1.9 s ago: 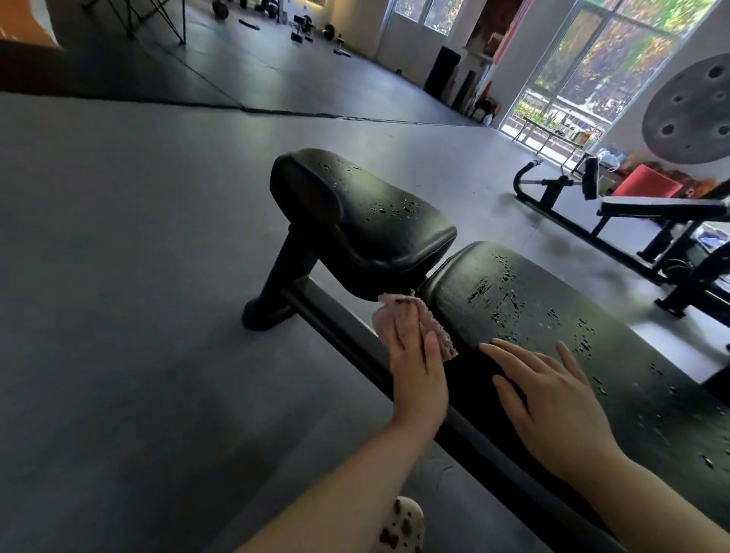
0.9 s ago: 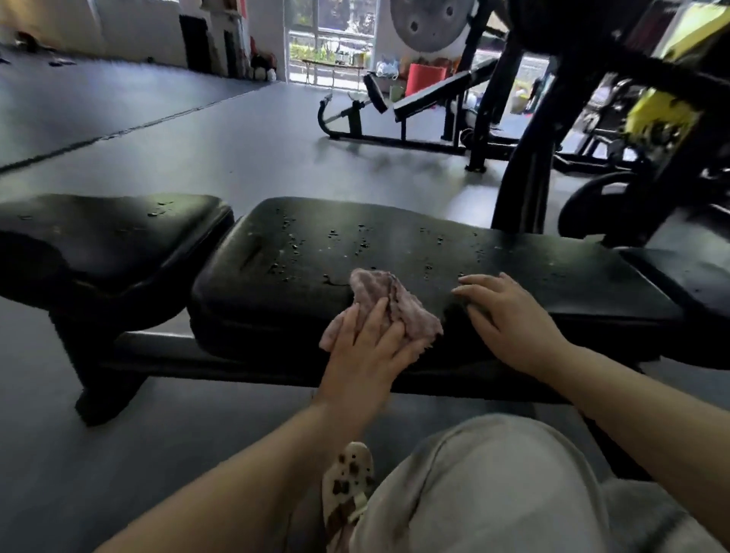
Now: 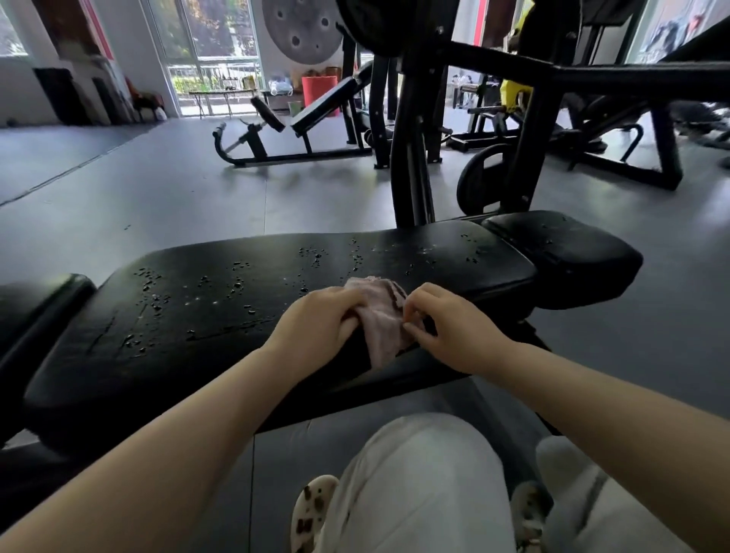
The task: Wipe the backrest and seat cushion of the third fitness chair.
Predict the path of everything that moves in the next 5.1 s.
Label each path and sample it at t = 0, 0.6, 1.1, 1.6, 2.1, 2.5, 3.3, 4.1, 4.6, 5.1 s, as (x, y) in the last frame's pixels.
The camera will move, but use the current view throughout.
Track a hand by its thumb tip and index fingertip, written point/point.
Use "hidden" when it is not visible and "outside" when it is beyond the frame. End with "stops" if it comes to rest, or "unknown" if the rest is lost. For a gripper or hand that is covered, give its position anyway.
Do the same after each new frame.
pink cleaning cloth: (380, 316) (517, 293) (549, 290) (519, 275) (512, 269) (530, 272) (554, 249) (576, 261) (606, 265) (614, 263)
left hand: (355, 317)/(368, 309) (496, 262)/(502, 232) (537, 255)/(539, 242) (511, 272)/(504, 264) (502, 271)/(495, 256) (495, 249)/(492, 250) (541, 282)/(535, 254) (551, 267)/(535, 255) (568, 271)/(567, 247) (559, 265)/(568, 250)
right hand: (405, 325)/(407, 320) (556, 252)/(560, 238) (572, 255)/(585, 243) (524, 258)/(508, 255) (510, 266)/(518, 246) (522, 272)/(528, 254) (528, 248)/(515, 249) (558, 276)/(553, 255) (591, 262)/(608, 248) (603, 249)/(620, 251)

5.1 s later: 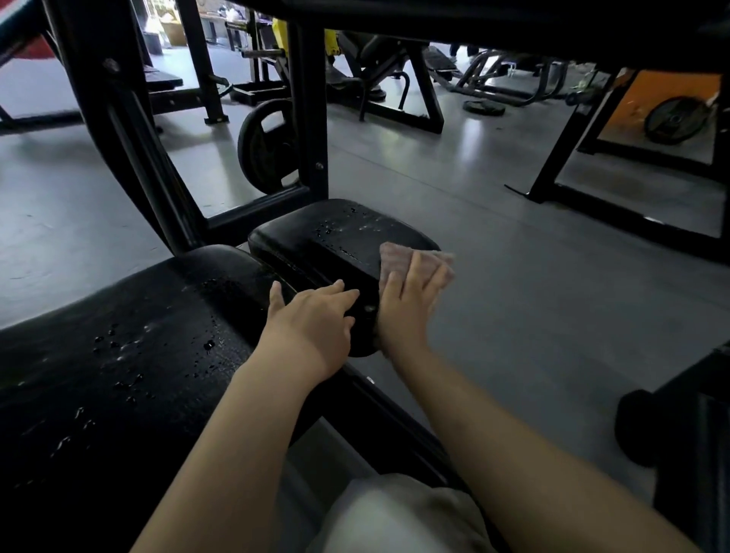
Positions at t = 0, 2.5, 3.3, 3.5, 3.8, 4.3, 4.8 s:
pink cleaning cloth: (413, 274) (421, 276) (415, 230) (401, 218) (400, 221) (386, 210) (395, 221)
left hand: (350, 307)/(359, 274) (439, 321)/(448, 278) (454, 270)/(446, 231) (439, 253)/(429, 220) (417, 248)/(409, 218) (408, 240)/(411, 218) (435, 244)/(433, 223)
right hand: (397, 264)/(416, 251) (457, 265)/(438, 266) (422, 196)/(391, 240) (406, 186)/(387, 228) (411, 176)/(391, 220) (390, 180)/(369, 212) (406, 199)/(387, 232)

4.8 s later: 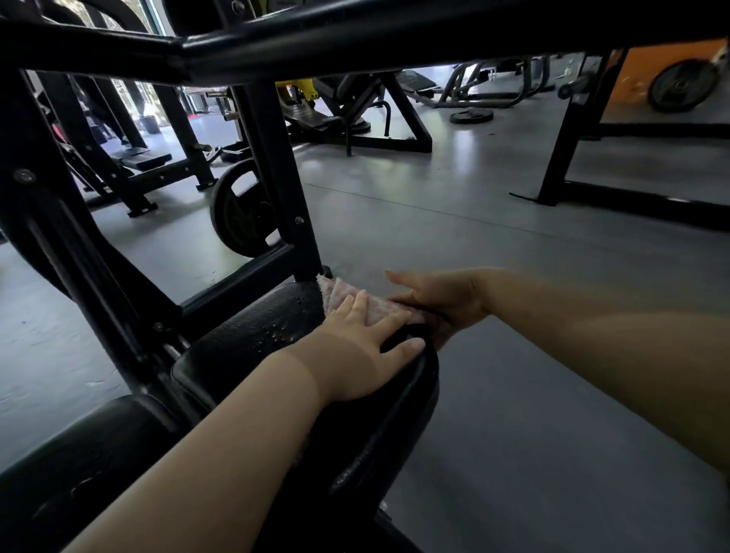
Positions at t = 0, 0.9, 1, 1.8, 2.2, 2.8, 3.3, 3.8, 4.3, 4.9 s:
pink cleaning cloth: (367, 306) (419, 348) (424, 354) (363, 444) (300, 552) outside hidden hidden hidden hidden
left hand: (422, 342)/(418, 303) (459, 417)/(454, 349) (461, 433)/(455, 361) outside/(374, 463) outside/(287, 532) outside unknown
right hand: (378, 271)/(365, 313) (439, 293)/(412, 325) (449, 300)/(417, 332) (370, 440)/(389, 385) (345, 528)/(345, 490) outside unknown

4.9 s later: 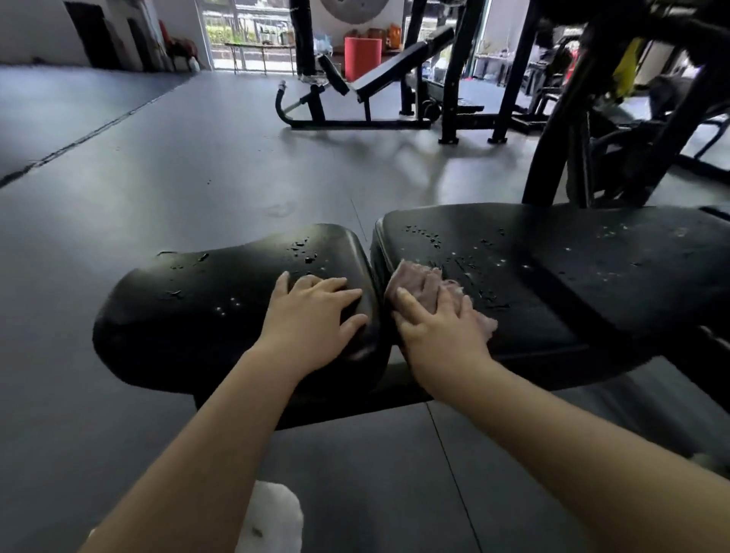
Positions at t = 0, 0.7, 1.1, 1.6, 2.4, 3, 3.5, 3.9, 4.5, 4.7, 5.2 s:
pink cleaning cloth: (433, 296) (398, 253) (428, 305) (393, 238) (429, 324) (458, 368) (360, 311) (352, 251) (354, 255) (357, 263) (347, 334)
left hand: (366, 308)/(364, 280) (366, 313)/(363, 283) (370, 311)/(361, 282) (370, 310)/(361, 280) (370, 311)/(363, 281) (364, 316)/(359, 280) (321, 384)/(326, 298) (318, 375)/(327, 298) (318, 373)/(326, 299) (318, 372)/(325, 298) (259, 373)/(256, 297)
right hand: (407, 334)/(385, 292) (380, 287)/(370, 283) (436, 411)/(412, 371) (377, 273)/(366, 260) (409, 376)/(406, 340) (487, 408)/(473, 410) (343, 320)/(352, 286) (336, 263)/(352, 243) (338, 268)/(356, 246) (350, 278)/(364, 255) (310, 368)/(331, 319)

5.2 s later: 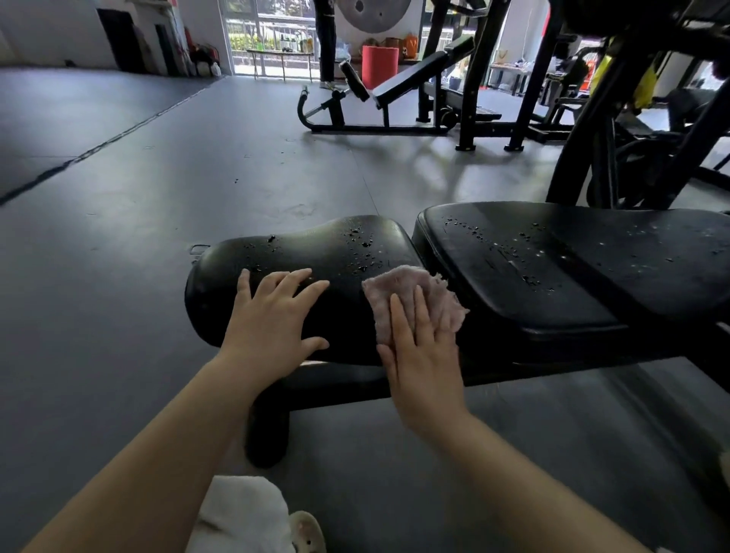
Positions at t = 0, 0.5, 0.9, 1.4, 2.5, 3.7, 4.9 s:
pink cleaning cloth: (411, 306) (279, 303) (275, 305) (201, 290) (208, 280) (257, 329) (291, 328)
left hand: (331, 338)/(328, 271) (240, 335)/(207, 280) (201, 336)/(195, 279) (195, 294)/(177, 282) (212, 276)/(186, 260) (298, 316)/(254, 295) (229, 355)/(252, 303)
right hand: (379, 334)/(395, 293) (285, 354)/(254, 320) (280, 357)/(243, 321) (237, 346)/(214, 342) (311, 324)/(286, 302) (326, 334)/(291, 331) (298, 373)/(246, 364)

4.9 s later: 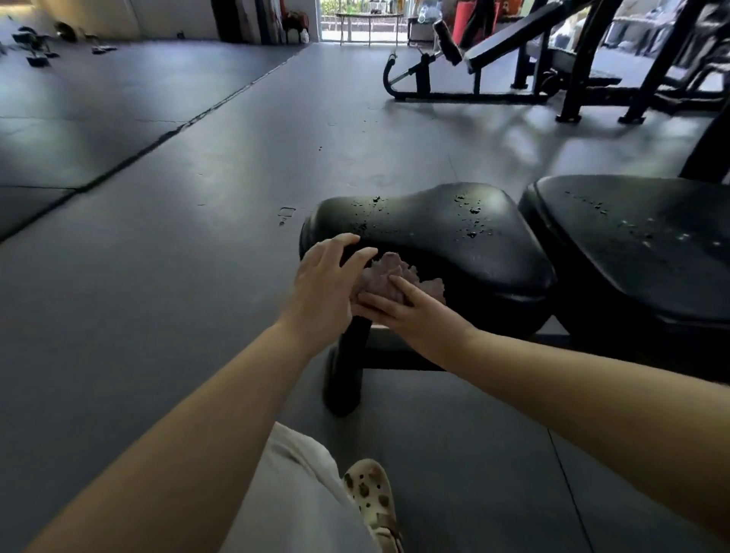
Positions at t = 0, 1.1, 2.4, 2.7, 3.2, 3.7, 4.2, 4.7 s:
pink cleaning cloth: (394, 285) (544, 312) (535, 260) (545, 265) (453, 290) (345, 249) (331, 246) (343, 226)
left hand: (338, 302)/(363, 256) (478, 321)/(505, 289) (480, 324)/(499, 276) (470, 327)/(496, 277) (341, 265)/(357, 226) (285, 238)/(328, 208) (289, 195)/(325, 187) (341, 189)/(364, 200)
right hand: (396, 329)/(350, 313) (545, 346)/(525, 336) (539, 257)/(540, 242) (548, 270)/(556, 254) (415, 269)/(471, 290) (311, 228)/(364, 239) (310, 285)/(310, 247) (308, 238)/(330, 214)

